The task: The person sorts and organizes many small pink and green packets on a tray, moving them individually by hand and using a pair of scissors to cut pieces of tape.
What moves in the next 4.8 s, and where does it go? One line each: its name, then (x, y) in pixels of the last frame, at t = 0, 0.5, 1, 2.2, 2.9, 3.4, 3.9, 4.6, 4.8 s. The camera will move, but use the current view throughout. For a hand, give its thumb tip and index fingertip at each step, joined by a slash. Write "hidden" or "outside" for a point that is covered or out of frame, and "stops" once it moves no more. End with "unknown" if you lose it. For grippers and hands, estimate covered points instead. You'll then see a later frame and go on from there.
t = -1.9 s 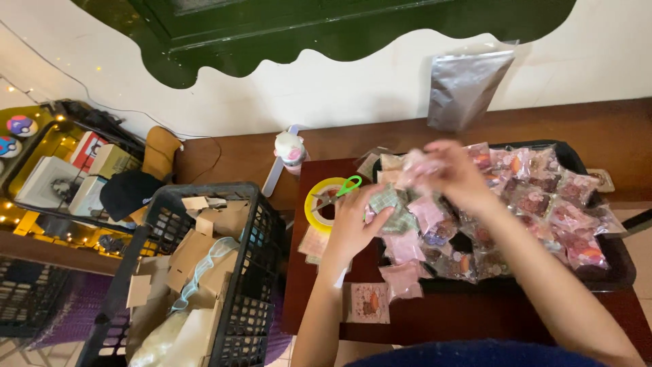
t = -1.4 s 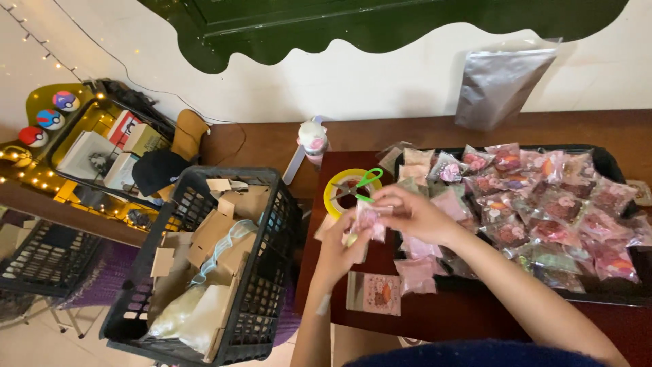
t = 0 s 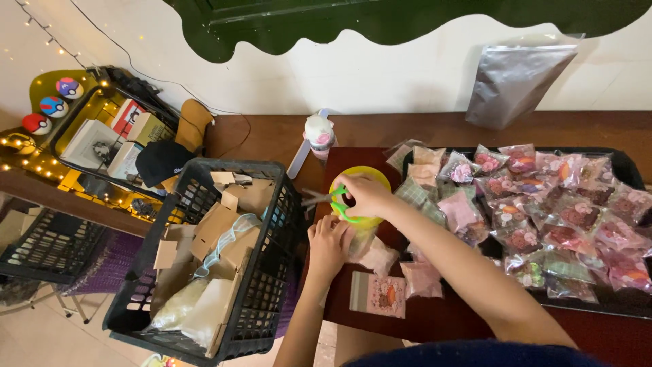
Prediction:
green-handled scissors: (330, 199) (333, 188) (332, 184) (350, 220) (374, 186) (371, 190) (360, 192) (371, 186) (371, 186)
pale peach packet: (378, 257) (378, 257) (378, 257) (378, 257) (378, 257) (379, 254) (366, 225) (411, 197) (411, 197)
left hand: (351, 231)/(348, 224) (353, 237)/(353, 235) (340, 238)/(342, 228) (342, 237)/(343, 232) (327, 230)/(329, 231) (380, 275)/(368, 242) (378, 243)/(355, 216) (398, 213)/(397, 209) (395, 213)/(396, 210)
right hand: (343, 218)/(338, 188) (332, 211)/(342, 183) (328, 208)/(336, 175) (352, 199)/(355, 200) (386, 202)/(382, 178) (381, 207)/(380, 165) (366, 196)/(365, 171) (412, 207)/(414, 184) (413, 207)/(416, 184)

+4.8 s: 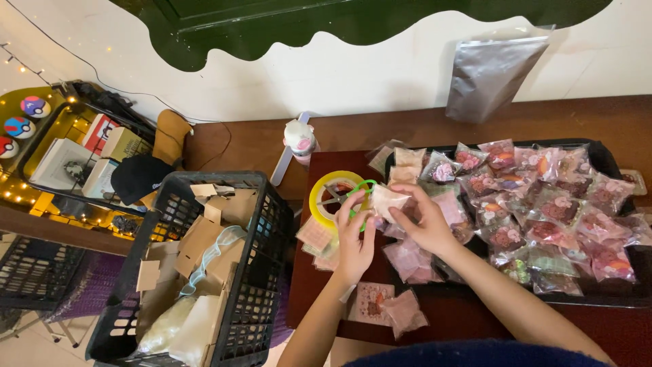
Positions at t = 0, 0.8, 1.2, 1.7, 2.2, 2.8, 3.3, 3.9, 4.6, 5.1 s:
pale peach packet: (389, 202) (384, 202) (390, 202) (383, 208) (386, 211) (372, 224) (380, 221) (438, 182) (435, 189) (435, 189)
left hand: (373, 219)/(375, 216) (390, 222)/(378, 216) (397, 229)/(384, 215) (375, 216)/(377, 217) (377, 219)/(365, 210) (361, 218)/(356, 219) (366, 221)/(362, 219) (371, 218)/(366, 215) (368, 215)/(362, 212) (361, 228)/(372, 215)
right hand: (392, 212)/(393, 188) (395, 213)/(386, 200) (391, 215)/(394, 202) (388, 218)/(396, 211) (391, 221)/(403, 210) (378, 230)/(388, 217) (390, 225)/(388, 195) (448, 177)/(451, 168) (440, 167)/(436, 156) (390, 230)/(387, 227)

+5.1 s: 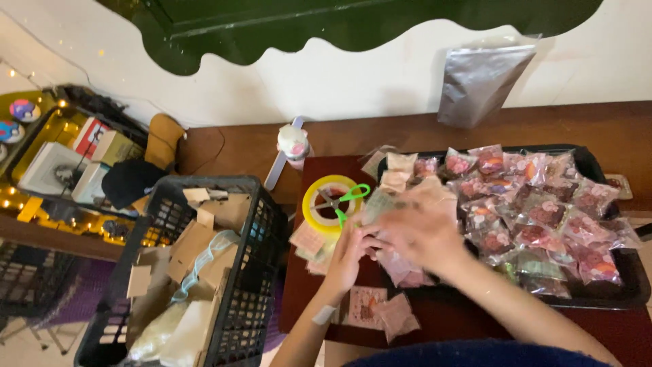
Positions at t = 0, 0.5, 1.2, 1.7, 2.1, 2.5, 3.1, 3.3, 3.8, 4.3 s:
green-handled scissors: (339, 202) (339, 202) (331, 200) (327, 213) (333, 212) (327, 215) (309, 195) (312, 188) (315, 190) (318, 224)
green checkered packet: (375, 209) (343, 273) (344, 281) stops
left hand: (356, 229)/(366, 216) (348, 272)/(337, 259) (320, 239)/(314, 237) (325, 251)/(324, 247) (326, 249)/(322, 249) (319, 242)/(317, 242) (323, 244)/(319, 242) (323, 247)/(320, 244) (310, 241)/(310, 244) (314, 247)/(312, 244)
right hand: (385, 231)/(382, 228) (345, 238)/(337, 217) (342, 220)/(332, 200) (335, 232)/(315, 201) (353, 218)/(333, 206) (343, 212)/(325, 209) (319, 197)/(312, 188) (322, 189)/(318, 180) (326, 192)/(320, 173) (322, 210)/(317, 207)

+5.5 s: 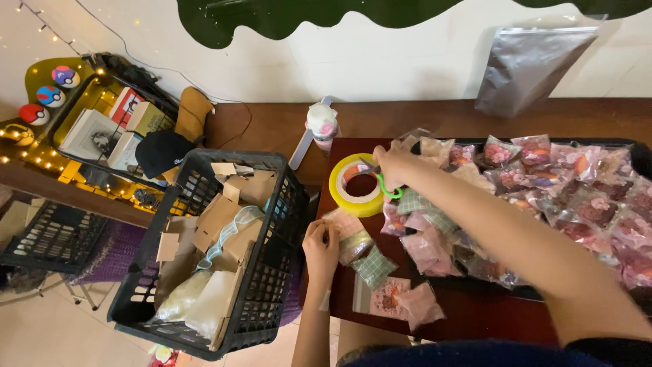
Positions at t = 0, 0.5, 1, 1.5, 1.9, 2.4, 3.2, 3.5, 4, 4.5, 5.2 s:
pink packet: (419, 305) (419, 305) (419, 270) (430, 207) (426, 208) (418, 207) (452, 196) (453, 189) stops
green checkered packet: (374, 267) (374, 267) (374, 267) (374, 267) (374, 267) (374, 267) (374, 267) (374, 267) (380, 261) (386, 263) (417, 190)
left hand: (333, 226)/(332, 229) (342, 222)/(338, 220) (363, 218)/(360, 212) (394, 202)/(394, 196) (401, 209)/(396, 201) (394, 207)/(382, 202) (384, 199)/(376, 195) (374, 198)/(373, 193) (366, 192)/(372, 196) (368, 192)/(374, 194) (396, 205)/(401, 204)
right hand: (391, 190)/(379, 157) (375, 226)/(365, 199) (412, 296)/(419, 279) (432, 207)/(427, 190) (438, 199)/(424, 190) (428, 210)/(416, 194) (447, 196)/(449, 178) (393, 270)/(383, 243) (386, 275)/(381, 236) (400, 279)/(393, 249) (427, 198)/(432, 182)

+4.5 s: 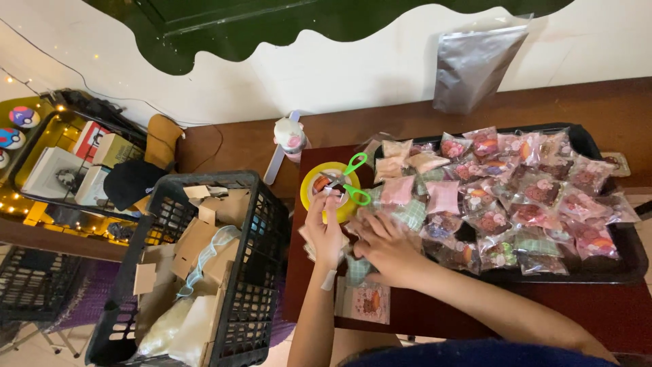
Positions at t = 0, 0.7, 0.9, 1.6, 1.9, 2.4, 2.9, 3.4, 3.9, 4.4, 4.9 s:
green checkered packet: (358, 267) (377, 193) (376, 189) (371, 194) (373, 193) (376, 191) (368, 198) (416, 180) (416, 192) (408, 191) (408, 191)
left hand: (331, 200)/(338, 201) (359, 209)/(364, 208) (364, 210)/(367, 206) (365, 210)/(365, 205) (364, 212)/(370, 206) (366, 212)/(358, 204) (360, 211)/(357, 214) (362, 211)/(364, 210) (327, 209)/(320, 197) (314, 227)/(303, 223) (317, 229)/(313, 228)
right hand: (372, 281)/(363, 252) (388, 199)/(391, 183) (387, 196)/(386, 181) (376, 210)/(381, 190) (376, 209)/(389, 192) (381, 203)/(386, 186) (374, 212)/(378, 191) (422, 188)/(414, 164) (408, 198)/(404, 176) (350, 197)/(327, 178) (349, 192)/(338, 170)

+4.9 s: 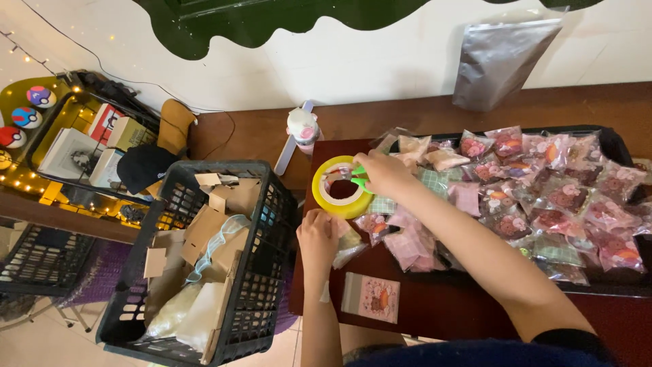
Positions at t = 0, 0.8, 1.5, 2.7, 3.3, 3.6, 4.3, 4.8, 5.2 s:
green-handled scissors: (352, 174) (315, 173) (337, 180) (341, 183) (337, 178) (337, 180) (346, 179) stops
pink packet: (402, 183) (402, 183) (402, 183) (402, 183) (402, 183) (402, 183) (402, 183) (406, 202) (405, 202)
left hand: (333, 220)/(329, 219) (332, 218)/(328, 221) (330, 226)/(330, 224) (325, 226)/(327, 230) (311, 226)/(318, 226) (305, 223)/(312, 224) (403, 215)/(400, 203) (421, 200)/(413, 179) (422, 206)/(417, 186)
right hand: (367, 185)/(357, 161) (327, 183)/(322, 162) (356, 176)/(342, 170) (360, 195)/(343, 171) (353, 191)/(346, 163) (354, 194)/(342, 163) (404, 209)/(400, 200) (476, 135)/(483, 110) (473, 145)/(487, 106)

